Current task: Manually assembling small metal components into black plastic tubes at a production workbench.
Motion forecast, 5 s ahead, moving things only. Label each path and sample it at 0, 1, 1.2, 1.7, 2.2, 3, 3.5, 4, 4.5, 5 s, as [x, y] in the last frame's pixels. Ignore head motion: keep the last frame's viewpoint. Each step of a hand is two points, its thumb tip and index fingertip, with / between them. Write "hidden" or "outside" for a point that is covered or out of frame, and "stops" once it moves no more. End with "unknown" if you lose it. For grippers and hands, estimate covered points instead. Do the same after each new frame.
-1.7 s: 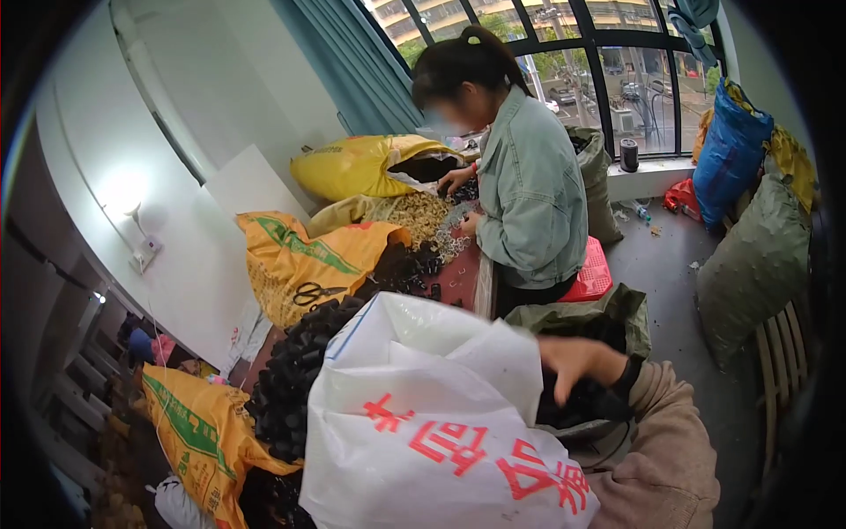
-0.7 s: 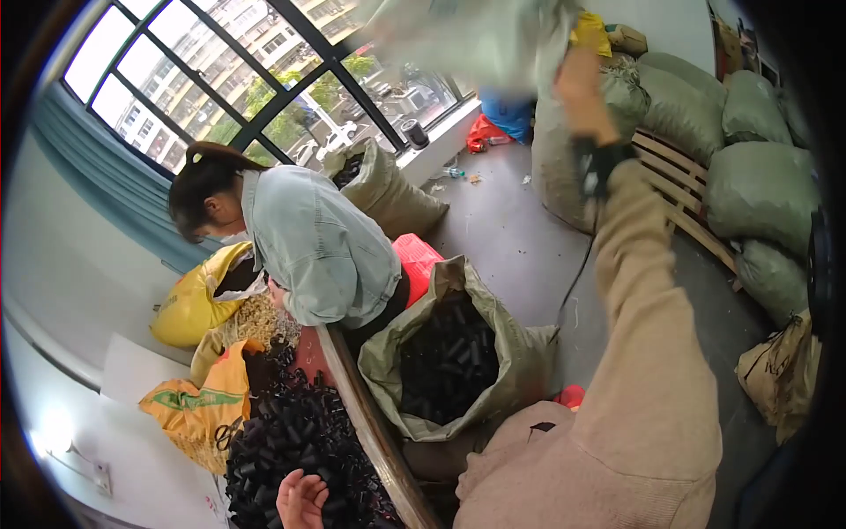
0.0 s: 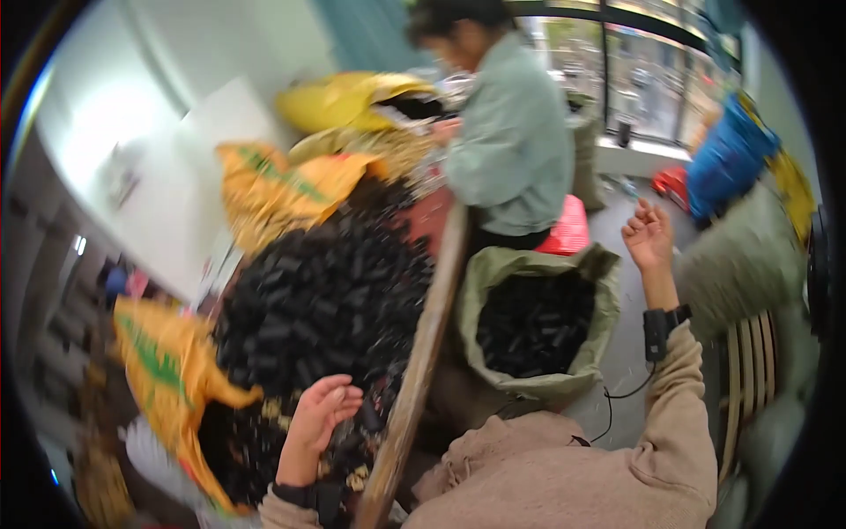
black plastic stem insert: hidden hidden hidden hidden hidden hidden [352, 354] [358, 398] [341, 460] [338, 472]
left hand: [338, 390]/[346, 380] [316, 409]/[311, 376] [297, 375]/[296, 341] [288, 345]/[276, 319] [388, 429]/[372, 406] [304, 357]/[292, 328] [349, 402]/[344, 367] [341, 402]/[328, 386] [334, 461]/[343, 451] [347, 475]/[347, 469]
right hand: [656, 208]/[641, 201] [346, 359]/[310, 366] [326, 334]/[287, 335] [307, 318]/[269, 309] [389, 375]/[370, 370] [312, 307]/[299, 301] [357, 352]/[349, 346] [358, 396]/[351, 394] [359, 440]/[349, 439] [375, 430]/[367, 429]

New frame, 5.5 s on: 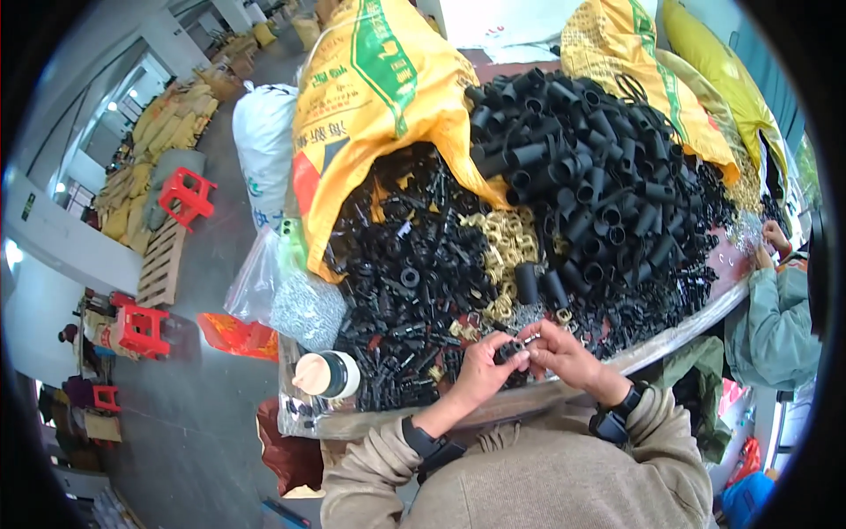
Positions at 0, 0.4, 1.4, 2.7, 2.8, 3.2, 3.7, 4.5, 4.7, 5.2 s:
black plastic stem insert: [508, 352] [497, 351] [532, 347] [544, 363] [538, 365] [512, 345] [505, 353] [509, 355] stops
small metal U-clip: [531, 339] [515, 346] [554, 352] hidden hidden hidden hidden hidden hidden hidden
left hand: [524, 354]/[520, 349] [516, 349]/[512, 350] [548, 351]/[548, 349] [537, 374]/[544, 364] [532, 370]/[542, 362] [506, 354]/[517, 344] [498, 361]/[510, 352] [501, 363]/[511, 353] [505, 363]/[516, 351] [506, 370]/[519, 354]
right hand: [531, 352]/[523, 341] [524, 352]/[518, 341] [558, 360]/[562, 356] [554, 377]/[558, 372] [572, 360]/[574, 354] [568, 327]/[567, 317] [566, 335]/[566, 325] [547, 339]/[550, 334] [548, 341]/[549, 347] [543, 354]/[542, 361]

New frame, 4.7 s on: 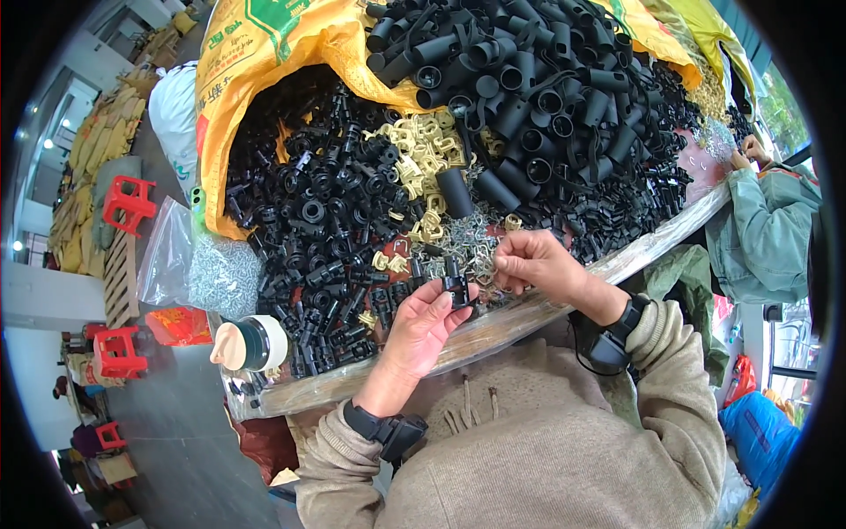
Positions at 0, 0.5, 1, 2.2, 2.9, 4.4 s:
black plastic stem insert: [455, 284] [455, 288] [465, 291] [471, 298] [478, 300] [478, 280]
cream plastic clip: [512, 222] [512, 222] [512, 222] [506, 225] [480, 311] [479, 292]
left hand: [446, 296]/[458, 279] [446, 304]/[461, 282] [453, 303]/[469, 288] [465, 309]/[472, 295] [473, 313]/[482, 303] [471, 292]/[479, 285]
right hand: [497, 261]/[500, 269] [492, 277]/[493, 287] [490, 294]/[500, 288] [514, 229]/[518, 222] [490, 303]/[492, 295] [522, 268]/[508, 257]

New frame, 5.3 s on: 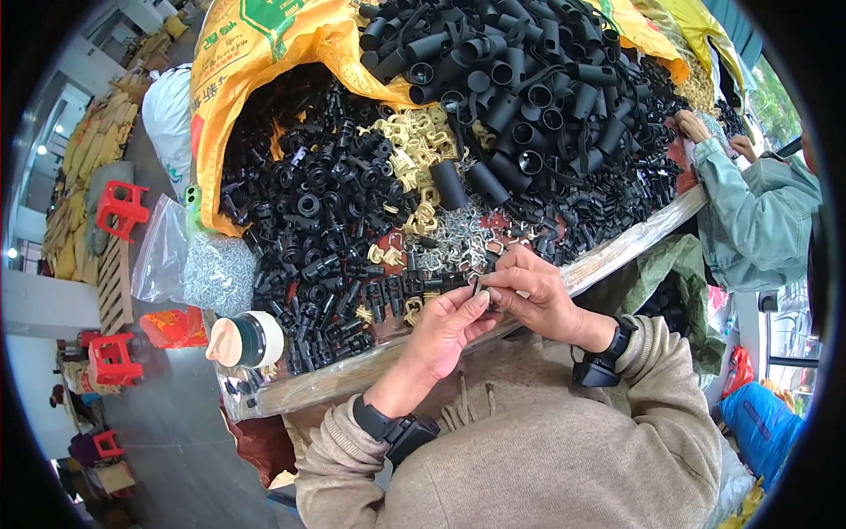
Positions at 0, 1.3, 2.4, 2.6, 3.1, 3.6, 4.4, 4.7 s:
black plastic stem insert: [484, 294] [471, 291] [465, 302] [463, 306] hidden hidden hidden hidden
black plastic tube with strap: [486, 184] [522, 266] [493, 303] [493, 305] [495, 317] [563, 282] hidden hidden
black plastic stem insert: hidden hidden hidden hidden hidden hidden [435, 272] [452, 287]
left hand: [479, 294]/[492, 289] [464, 295]/[467, 275] [467, 298]/[467, 287] [472, 303]/[474, 292] [461, 293]/[462, 274] [489, 299]/[501, 287] [424, 290]/[418, 278] [430, 300]/[425, 283]
right hand: [494, 294]/[491, 281] [517, 247]/[498, 250] [490, 275]/[479, 275] [488, 263]/[472, 274] [502, 343]/[457, 287] [550, 298]/[548, 265] [508, 283]/[504, 272] [474, 291]/[468, 267]

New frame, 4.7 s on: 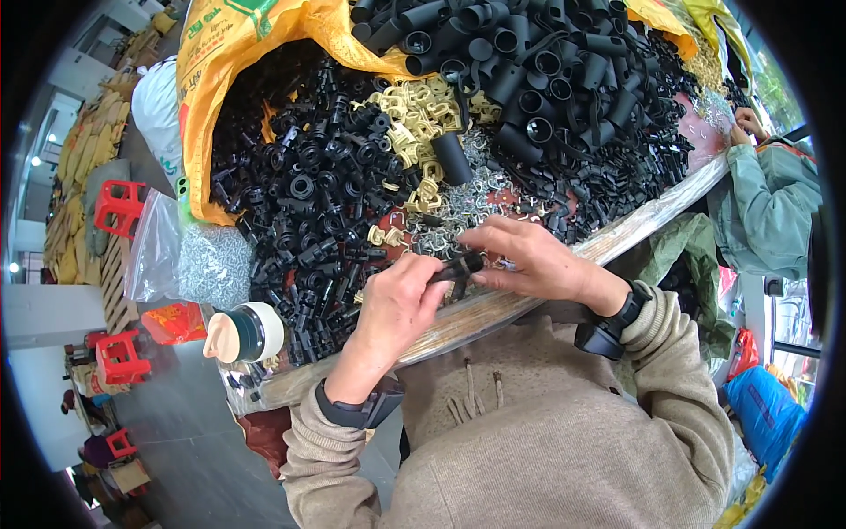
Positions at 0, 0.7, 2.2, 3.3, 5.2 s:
black plastic stem insert: [459, 267] [403, 261] [402, 260] [419, 272] [441, 256]
left hand: [435, 282]/[430, 264] [378, 253]/[405, 248] [389, 271]/[403, 258] [451, 273]/[447, 271] [433, 271]/[444, 258]
right hand: [483, 271]/[476, 246] [472, 274]/[465, 265] [447, 268]/[443, 259] [454, 264]/[456, 277] [492, 215]/[483, 202]

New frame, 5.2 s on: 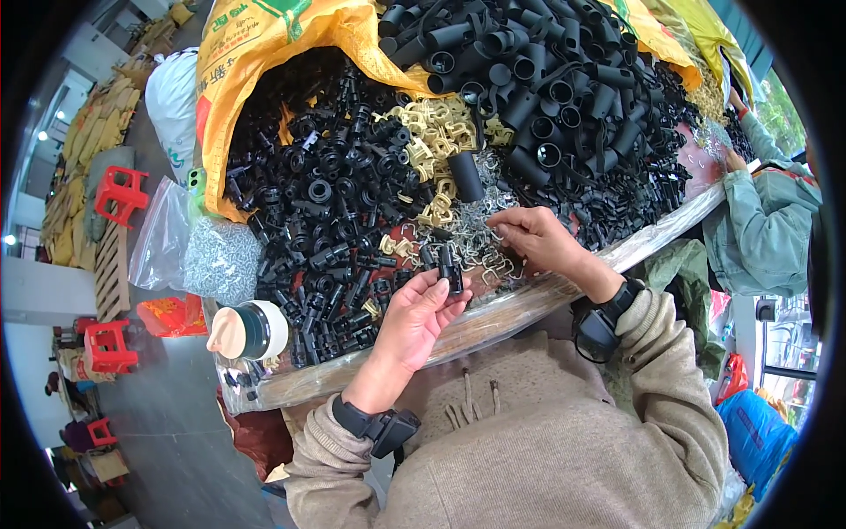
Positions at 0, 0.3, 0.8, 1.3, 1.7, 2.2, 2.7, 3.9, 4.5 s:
black plastic stem insert: [449, 268] [454, 264] [458, 266] [463, 275] [475, 285] [470, 293] [432, 266] [442, 254] [454, 263]
small metal U-clip: hidden [495, 236] [476, 265] [486, 271] hidden hidden hidden hidden hidden
left hand: [442, 282]/[452, 271] [448, 279]/[456, 267] [447, 280]/[460, 263] [450, 286]/[462, 273] [461, 294]/[474, 286] [456, 305]/[469, 295] [426, 281]/[434, 272] [437, 270]/[441, 257] [448, 278]/[456, 263]
right hand: [499, 233]/[491, 221] [498, 239]/[492, 234] [486, 265]/[486, 267] [494, 277]/[497, 274] [491, 296]/[495, 290] [479, 288]/[486, 275] [463, 226]/[462, 214] [471, 262]/[468, 259] [478, 249]/[473, 246]

